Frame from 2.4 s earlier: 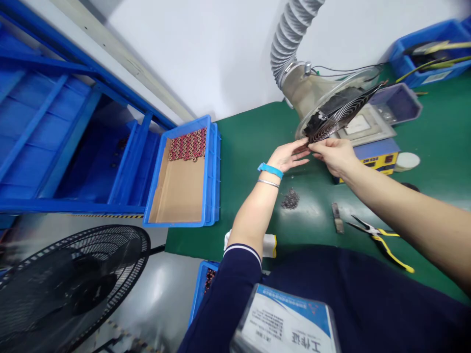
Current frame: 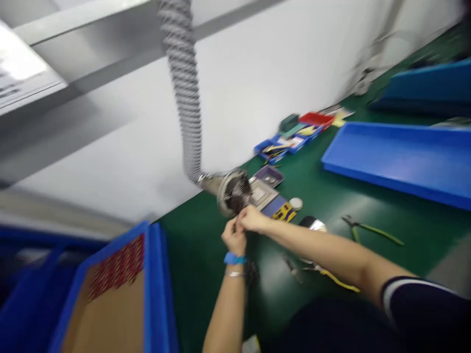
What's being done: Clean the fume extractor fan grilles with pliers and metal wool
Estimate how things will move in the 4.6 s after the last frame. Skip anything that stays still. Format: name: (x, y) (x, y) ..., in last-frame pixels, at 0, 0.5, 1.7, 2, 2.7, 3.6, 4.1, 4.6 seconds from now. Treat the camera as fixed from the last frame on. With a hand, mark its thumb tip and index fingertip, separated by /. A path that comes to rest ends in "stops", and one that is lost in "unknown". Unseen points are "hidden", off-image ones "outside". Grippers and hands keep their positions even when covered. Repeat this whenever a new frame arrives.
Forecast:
fume extractor hood with fan grille: (236, 193) (245, 190) (225, 193) (225, 192) (223, 191) (225, 190) (225, 189) (222, 193)
left hand: (240, 222)/(239, 218) (241, 216)/(243, 214) (222, 222)/(227, 227) (222, 224)/(231, 225) (222, 224)/(228, 224) (226, 222)/(220, 219) (228, 219)/(229, 220) (217, 225)/(228, 226)

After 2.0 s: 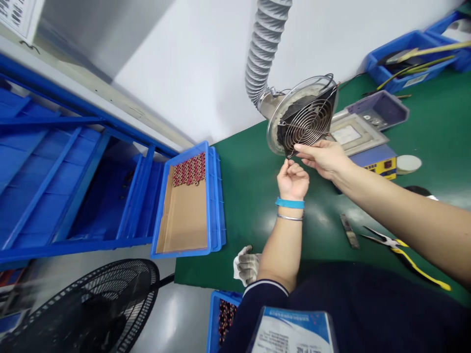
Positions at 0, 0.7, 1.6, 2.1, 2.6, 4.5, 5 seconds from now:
fume extractor hood with fan grille: (305, 118) (307, 113) (307, 114) (308, 112) (303, 117) (294, 102) (316, 88)
yellow-handled needle-nose pliers: (394, 245) (394, 245) (394, 245) (394, 245) (394, 245) (399, 239) (316, 172)
left hand: (285, 160)/(297, 163) (291, 158)/(294, 161) (293, 158)/(284, 153) (296, 156)/(295, 157) (283, 158)/(293, 163) (280, 128)/(274, 136) (303, 119)/(295, 128)
right hand: (292, 145)/(305, 146) (295, 145)/(303, 145) (295, 145)/(303, 145) (296, 144)/(303, 144) (290, 148)/(297, 151) (410, 256)/(405, 248) (317, 187)/(309, 173)

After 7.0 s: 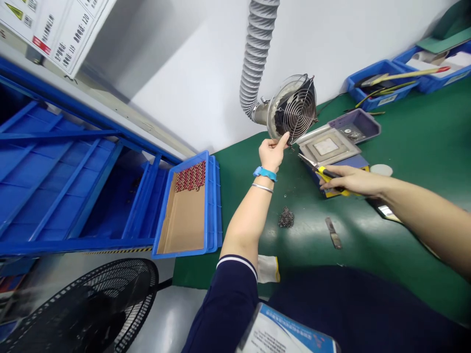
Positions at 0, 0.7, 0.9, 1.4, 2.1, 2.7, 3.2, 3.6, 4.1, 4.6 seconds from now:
fume extractor hood with fan grille: (294, 110) (291, 111) (291, 111) (290, 112) (291, 111) (286, 105) (273, 105) (269, 104) (274, 111) (274, 115)
yellow-handled needle-nose pliers: (321, 172) (301, 173) (299, 175) (300, 172) (305, 168) (301, 162) (307, 138) (307, 128) (305, 162) (298, 162)
left hand: (287, 133)/(280, 141) (283, 135)/(276, 144) (283, 134)/(275, 143) (280, 137)/(274, 145) (282, 136)/(276, 145) (281, 128)/(275, 142) (270, 128)/(266, 140) (268, 127)/(264, 140) (267, 133)/(260, 146) (267, 138)/(262, 148)
right hand: (323, 184)/(313, 175) (304, 176)/(285, 175) (304, 179)/(284, 177) (303, 176)/(284, 176) (303, 176)/(297, 175) (301, 169)/(304, 155) (312, 141)/(303, 131) (315, 124)/(301, 120) (311, 170)/(297, 168) (304, 170)/(290, 169)

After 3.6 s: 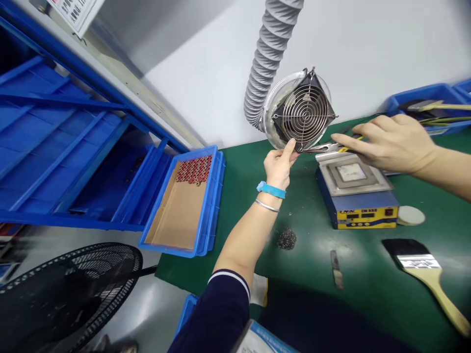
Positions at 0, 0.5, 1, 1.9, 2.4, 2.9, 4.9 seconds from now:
fume extractor hood with fan grille: (300, 112) (304, 121) (303, 126) (306, 126) (306, 128) (313, 121) hidden
yellow-handled needle-nose pliers: (337, 148) (326, 188) (317, 185) (323, 172) (326, 164) (345, 191) (291, 181)
left hand: (293, 139)/(284, 152) (289, 146)/(278, 158) (288, 151)/(279, 160) (292, 154)/(282, 160) (294, 153)/(280, 163) (300, 145)/(289, 156) unknown
right hand: (349, 146)/(332, 138) (333, 200)/(314, 191) (323, 197)/(305, 189) unknown

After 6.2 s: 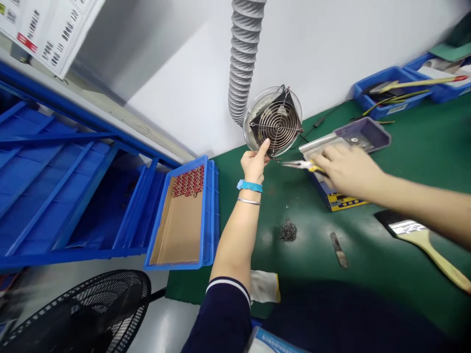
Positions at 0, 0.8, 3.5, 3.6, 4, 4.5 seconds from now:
fume extractor hood with fan grille: (274, 122) (274, 139) (279, 143) (279, 145) (281, 145) (274, 152)
yellow-handled needle-nose pliers: (311, 166) (389, 259) (365, 264) stops
left hand: (267, 140)/(258, 154) (265, 156)/(261, 165) (279, 167)/(278, 166) (278, 168)/(278, 166) (279, 169)/(278, 164) (273, 175)/(253, 171)
right hand: (322, 174)/(311, 159) (377, 265)/(377, 246) unknown

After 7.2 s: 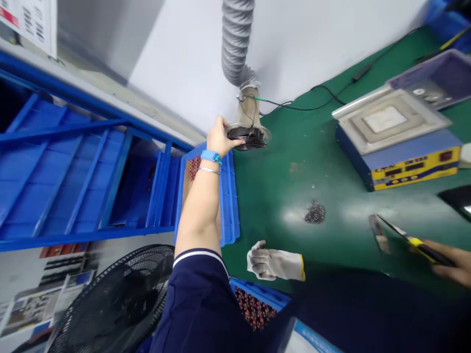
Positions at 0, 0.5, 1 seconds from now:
left hand: (242, 143)/(228, 127) (246, 140)/(233, 122) (251, 141)/(237, 122)

